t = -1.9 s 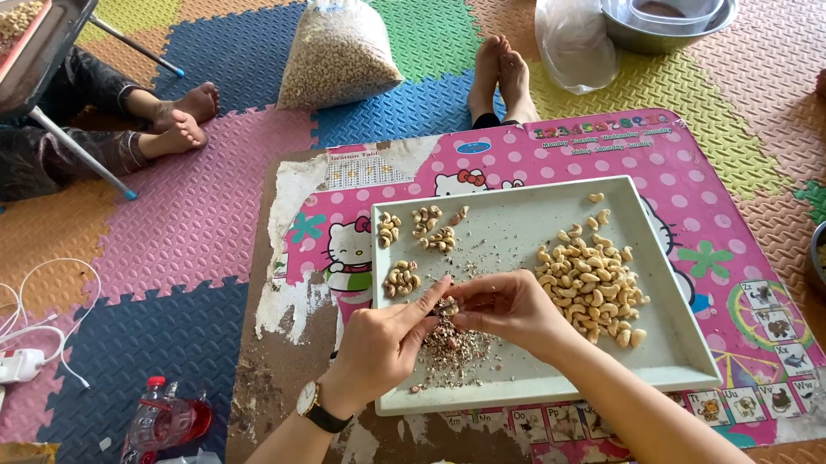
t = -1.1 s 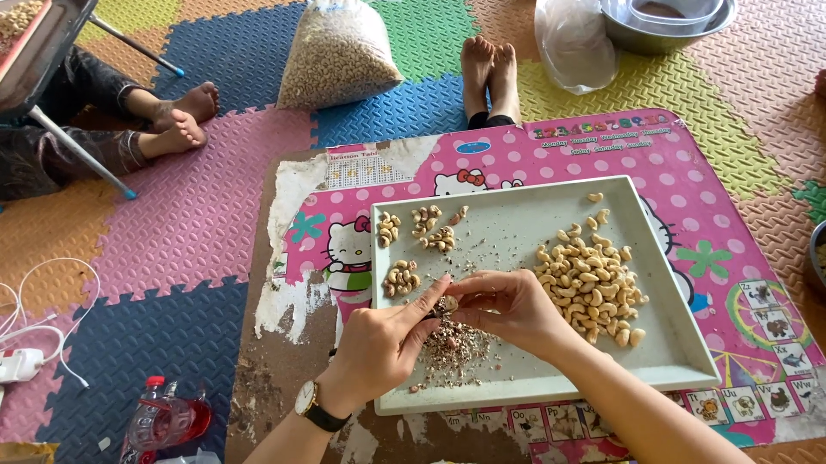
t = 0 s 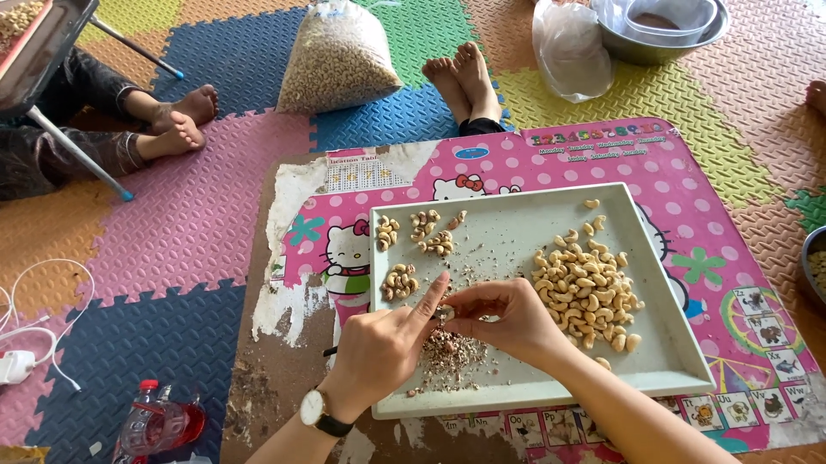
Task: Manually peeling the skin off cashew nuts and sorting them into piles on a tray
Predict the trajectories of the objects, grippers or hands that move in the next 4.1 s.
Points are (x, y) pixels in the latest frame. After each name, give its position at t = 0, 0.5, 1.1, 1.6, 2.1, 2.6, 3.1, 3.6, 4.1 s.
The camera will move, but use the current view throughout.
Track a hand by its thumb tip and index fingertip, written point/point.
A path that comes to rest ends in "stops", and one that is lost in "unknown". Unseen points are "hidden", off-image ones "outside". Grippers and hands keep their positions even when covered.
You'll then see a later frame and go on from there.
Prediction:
cashew nut: (444, 312) (442, 306) (451, 302) (448, 304) (447, 310) (445, 313) (559, 262) hidden hidden
left hand: (428, 316)/(437, 273) (429, 323)/(440, 278) (423, 320)/(415, 316) (425, 326)/(445, 287) (417, 325)/(444, 291) (414, 324)/(425, 301) (427, 331)/(412, 340) (434, 334)/(424, 313) (420, 335)/(434, 305)
right hand: (451, 330)/(444, 305) (451, 324)/(442, 299) (464, 300)/(441, 288) (461, 308)/(448, 295) (459, 309)/(450, 299) (462, 321)/(445, 312) (566, 274)/(563, 257) (413, 227)/(406, 228) (459, 281)/(446, 265)

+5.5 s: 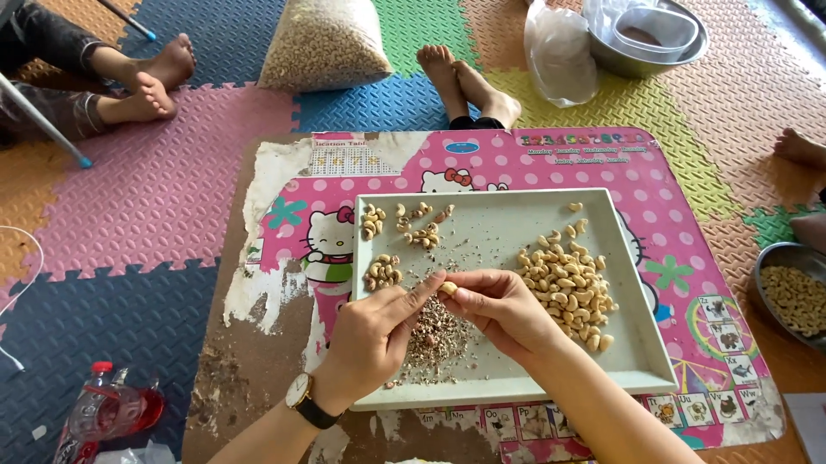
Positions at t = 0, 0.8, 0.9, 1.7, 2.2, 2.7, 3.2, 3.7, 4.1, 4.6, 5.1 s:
thin black peeling knife: (382, 327) (381, 318) (380, 318) (384, 327) (384, 326) (386, 325) (383, 322) (382, 320) (382, 311) (368, 321) (376, 323)
cashew nut: (448, 287) (448, 294) (446, 294) (446, 296) (445, 298) (445, 298) (448, 299) (448, 305) (452, 291) hidden hidden
left hand: (412, 312)/(442, 272) (411, 314)/(444, 277) (407, 315)/(443, 278) (419, 316)/(447, 283) (408, 318)/(445, 289) (411, 319)/(446, 284) (419, 321)/(443, 291) (419, 321)/(443, 299) (419, 304)/(431, 279) (417, 315)/(404, 318) (427, 319)/(415, 317)
right hand: (463, 296)/(450, 279) (453, 310)/(461, 300) (454, 310)/(462, 300) (453, 313)/(456, 302) (452, 316)/(455, 302) (452, 315)/(454, 302) (455, 313)/(455, 299) (454, 314)/(454, 306) (464, 300)/(459, 290) (529, 252)/(519, 234) (422, 212)/(417, 205)

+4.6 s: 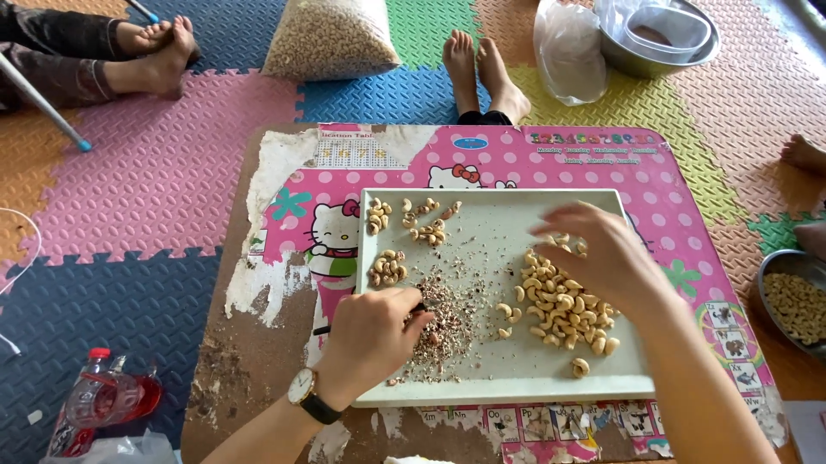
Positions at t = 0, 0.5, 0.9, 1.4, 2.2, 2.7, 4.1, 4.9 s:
thin black peeling knife: (377, 318) (386, 321) (387, 307) (394, 317) (387, 315) (386, 314) (392, 315) (389, 307)
cashew nut: hidden (424, 206) (446, 260) (463, 292) (458, 295) stops
left hand: (427, 313)/(413, 316) (438, 318)/(426, 315) (420, 298)/(435, 261) (433, 316)/(462, 276) (422, 312)/(460, 273) (416, 311)/(457, 273) (421, 308)/(458, 269) (424, 299)/(459, 272)
right hand: (542, 253)/(532, 234) (433, 210)/(427, 202) (458, 269)/(450, 251) (476, 293)/(462, 281) (469, 301)/(456, 283) (468, 303)/(455, 282) (465, 300)/(457, 279) (464, 297)/(454, 284)

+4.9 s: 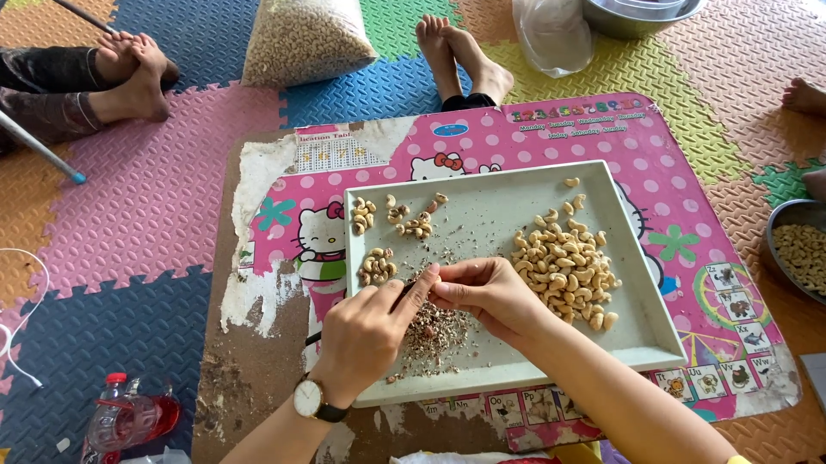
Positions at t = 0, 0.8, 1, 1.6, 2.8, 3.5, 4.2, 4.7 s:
left hand: (402, 295)/(433, 264) (411, 307)/(432, 268) (406, 304)/(428, 268) (407, 305)/(429, 271) (411, 305)/(430, 276) (413, 315)/(430, 290) (415, 307)/(427, 282) (406, 298)/(420, 274)
right hand: (444, 288)/(435, 275) (450, 279)/(440, 266) (447, 284)/(440, 266) (448, 282)/(441, 269) (451, 283)/(442, 274) (452, 293)/(445, 285) stops

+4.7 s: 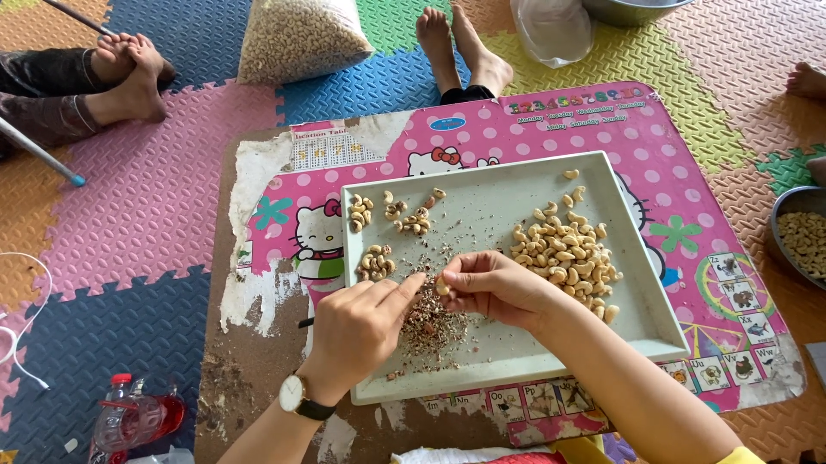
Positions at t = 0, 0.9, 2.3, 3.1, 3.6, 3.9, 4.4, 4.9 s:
left hand: (404, 295)/(418, 271) (402, 302)/(429, 257) (408, 304)/(435, 266) (413, 302)/(433, 265) (396, 304)/(430, 272) (406, 305)/(434, 273) (400, 306)/(434, 268) (404, 289)/(409, 274)
right hand: (450, 277)/(447, 280) (448, 275)/(436, 273) (448, 275)/(434, 276) (447, 282)/(433, 271) (446, 282)/(435, 271) (446, 284)/(436, 272) (446, 283)/(438, 269) (445, 277)/(425, 266)

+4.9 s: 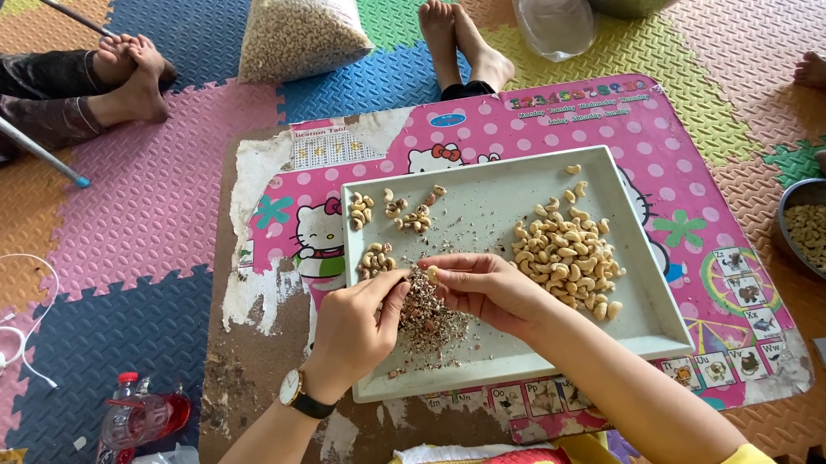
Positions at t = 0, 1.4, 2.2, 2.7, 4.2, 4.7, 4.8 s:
thin black peeling knife: (376, 309) (388, 268) (463, 312) (447, 284) (448, 292) stops
left hand: (402, 288)/(407, 272) (413, 262)/(397, 266) (119, 449)/(85, 460) outside outside outside outside
right hand: (444, 275)/(425, 264) (442, 286)/(424, 267) (450, 306)/(439, 289) (449, 286)/(435, 263) (452, 300)/(442, 282) stops

